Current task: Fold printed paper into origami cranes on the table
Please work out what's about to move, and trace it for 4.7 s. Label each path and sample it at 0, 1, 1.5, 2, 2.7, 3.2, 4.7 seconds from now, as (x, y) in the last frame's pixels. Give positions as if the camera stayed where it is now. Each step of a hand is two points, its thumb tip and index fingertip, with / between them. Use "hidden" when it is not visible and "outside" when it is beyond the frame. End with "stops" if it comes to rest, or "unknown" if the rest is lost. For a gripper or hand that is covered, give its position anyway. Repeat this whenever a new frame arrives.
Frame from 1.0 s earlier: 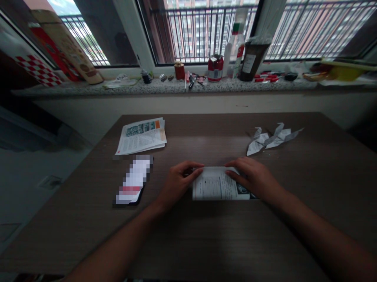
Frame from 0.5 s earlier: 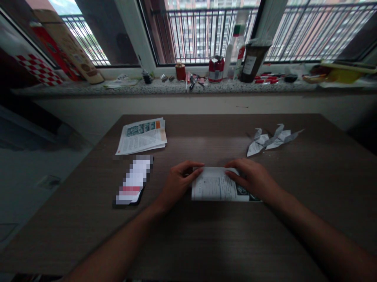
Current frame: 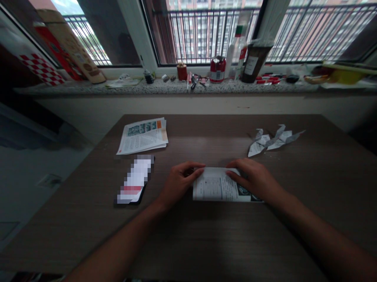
left hand: (203, 170)/(205, 168) (202, 172)/(202, 172) (202, 172)/(202, 172) (202, 172)/(202, 173) (203, 172)/(207, 169) (217, 216)/(226, 193) (201, 221)/(212, 198)
right hand: (229, 172)/(228, 171) (224, 174)/(223, 172) (224, 174)/(223, 172) (224, 174)/(224, 172) (222, 175)/(215, 173) (221, 176)/(216, 173) (219, 199)/(216, 172)

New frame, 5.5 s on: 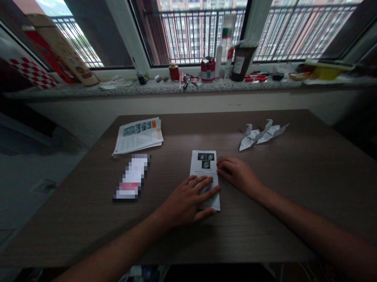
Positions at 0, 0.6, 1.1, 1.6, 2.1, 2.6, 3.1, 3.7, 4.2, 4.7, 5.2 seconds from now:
printed paper sheet: (205, 174) (205, 175) (205, 174) (208, 180) (209, 181) (209, 181) (209, 181) (210, 181) (207, 179) (205, 179) (203, 178)
left hand: (216, 213)/(220, 189) (215, 212)/(221, 189) (213, 195)/(218, 179) (214, 199)/(214, 174) (213, 199)/(213, 174) (215, 204)/(214, 175) (216, 206)/(213, 174) (214, 200)/(213, 175) (213, 199)/(204, 167) (202, 187)/(201, 166) (202, 187)/(202, 165)
right hand: (219, 171)/(218, 172) (217, 148)/(217, 151) (213, 153)/(214, 155) (216, 166)/(217, 167) (223, 202)/(224, 202) (222, 192)/(223, 193) (215, 155)/(216, 157) (208, 163)/(203, 151) (206, 167)/(202, 149) (205, 177)/(202, 153) (219, 229)/(208, 189)

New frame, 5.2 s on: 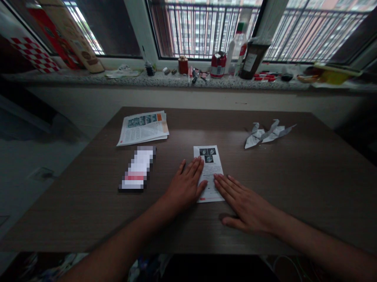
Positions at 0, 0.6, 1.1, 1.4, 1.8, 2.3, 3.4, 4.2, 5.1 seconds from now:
printed paper sheet: (209, 173) (209, 173) (211, 168) (214, 163) (214, 163) (215, 158) (211, 161) (211, 161) (208, 162)
left hand: (206, 182)/(207, 160) (207, 182)/(205, 162) (208, 179)/(210, 162) (211, 183)/(215, 165) (208, 192)/(214, 170) (195, 177)/(210, 167) (208, 178)/(211, 168) (206, 180)/(211, 173) (211, 192)/(217, 179)
right hand: (222, 223)/(214, 184) (226, 199)/(215, 181) (226, 190)/(217, 176) (226, 187)/(218, 172) (227, 190)/(218, 172) (225, 191)/(216, 173) (232, 182)/(223, 173) (239, 174)/(231, 172) (221, 156)/(219, 156)

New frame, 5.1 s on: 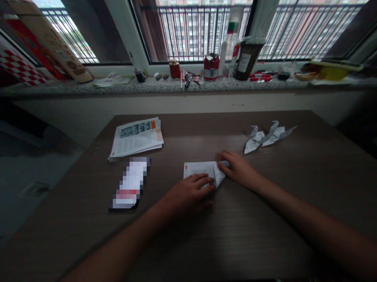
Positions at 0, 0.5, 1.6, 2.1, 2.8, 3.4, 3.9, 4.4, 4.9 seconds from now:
right hand: (219, 164)/(218, 163) (217, 164)/(219, 162) (218, 175)/(213, 166) (219, 181)/(212, 170) stops

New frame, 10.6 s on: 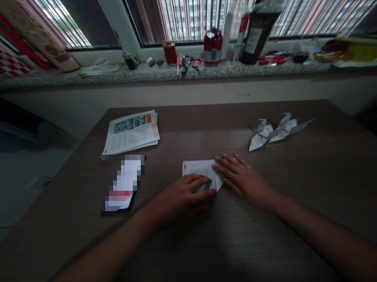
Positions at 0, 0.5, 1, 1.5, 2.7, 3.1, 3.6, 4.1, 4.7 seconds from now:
printed paper sheet: (205, 171) (205, 171) (205, 172) (205, 172) (209, 171) (210, 171) (210, 171) (201, 163) (201, 161)
paper crane: (261, 137) (261, 137) (261, 137) (261, 137) (261, 137) (268, 130) stops
left hand: (206, 207)/(217, 194) (207, 210)/(219, 193) (208, 211)/(219, 193) (209, 210)/(220, 192) (210, 210)/(222, 192) (210, 210)/(222, 191) (210, 207)/(221, 191) (207, 195)/(211, 184) (203, 181)/(204, 178)
right hand: (224, 181)/(213, 167) (222, 179)/(212, 163) (221, 179)/(212, 161) (221, 179)/(212, 161) (228, 169)/(225, 148) (238, 157)/(233, 142) (241, 154)/(233, 145) (229, 179)/(219, 173) (227, 180)/(220, 179)

